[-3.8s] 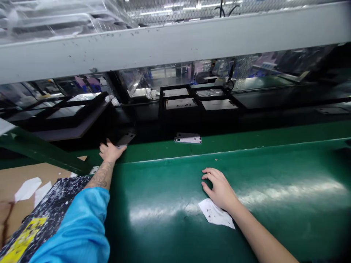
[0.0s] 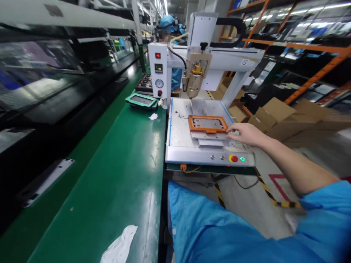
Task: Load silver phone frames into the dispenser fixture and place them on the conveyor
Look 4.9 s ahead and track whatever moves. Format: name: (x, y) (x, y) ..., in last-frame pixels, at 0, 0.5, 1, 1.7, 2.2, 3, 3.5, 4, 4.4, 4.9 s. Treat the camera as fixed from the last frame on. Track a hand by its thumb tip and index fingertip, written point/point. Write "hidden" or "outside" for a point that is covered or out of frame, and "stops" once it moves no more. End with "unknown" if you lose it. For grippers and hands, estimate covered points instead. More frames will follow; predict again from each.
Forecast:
stained white wiping cloth: (120, 246) (120, 246) (121, 244) outside outside outside stops
right hand: (226, 136)/(229, 135) (242, 159)/(247, 155) (172, 211)/(160, 199) outside outside outside outside outside outside outside

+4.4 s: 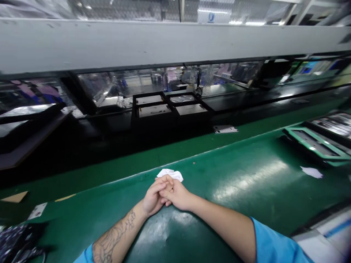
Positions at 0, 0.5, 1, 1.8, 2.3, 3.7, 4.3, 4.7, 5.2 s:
left hand: (166, 185)/(170, 187) (173, 188)/(174, 193) (176, 190)/(175, 193) stops
right hand: (154, 193)/(153, 183) (163, 201)/(153, 185) stops

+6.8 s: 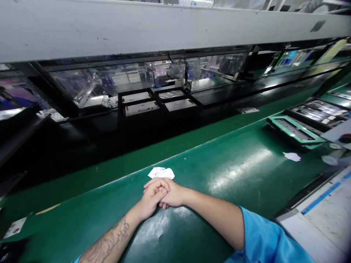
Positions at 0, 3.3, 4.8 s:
silver phone frame: hidden (219, 177) (179, 153)
stained white wiping cloth: (161, 172) (161, 172) (162, 185)
left hand: (167, 188)/(166, 193) (154, 181)/(157, 181) (164, 188)/(162, 193)
right hand: (155, 200)/(143, 187) (217, 173)/(219, 168) (191, 159)/(184, 144)

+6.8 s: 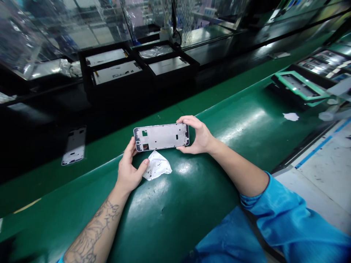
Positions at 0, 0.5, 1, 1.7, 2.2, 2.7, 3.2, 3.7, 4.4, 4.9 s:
silver phone frame: (161, 137) (161, 136) (160, 136) (162, 147) stops
left hand: (148, 159)/(132, 138) (146, 160)/(132, 138) (143, 160)/(130, 139) (149, 179)/(118, 154) (148, 181)/(121, 158) (152, 184)/(122, 158) (152, 184)/(121, 157) (151, 182)/(120, 158) (151, 184)/(118, 159) (152, 186)/(121, 159)
right hand: (178, 147)/(183, 121) (179, 143)/(183, 125) (179, 142)/(182, 131) (181, 162)/(198, 137) (183, 167)/(193, 137) (185, 167)/(199, 138) (184, 166)/(200, 143) (184, 165)/(199, 148) (180, 156)/(193, 153) (183, 163)/(197, 150)

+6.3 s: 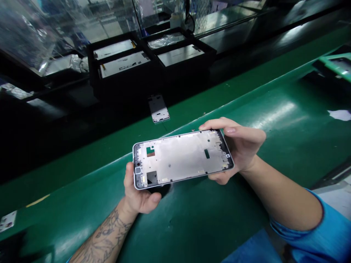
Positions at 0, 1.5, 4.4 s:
silver phone frame: (182, 158) (212, 94) (212, 94)
silver phone frame: (159, 108) (161, 123) outside
left hand: (164, 196)/(129, 167) (152, 134)/(128, 115) unknown
right hand: (204, 182)/(224, 137) (202, 119)/(203, 110) unknown

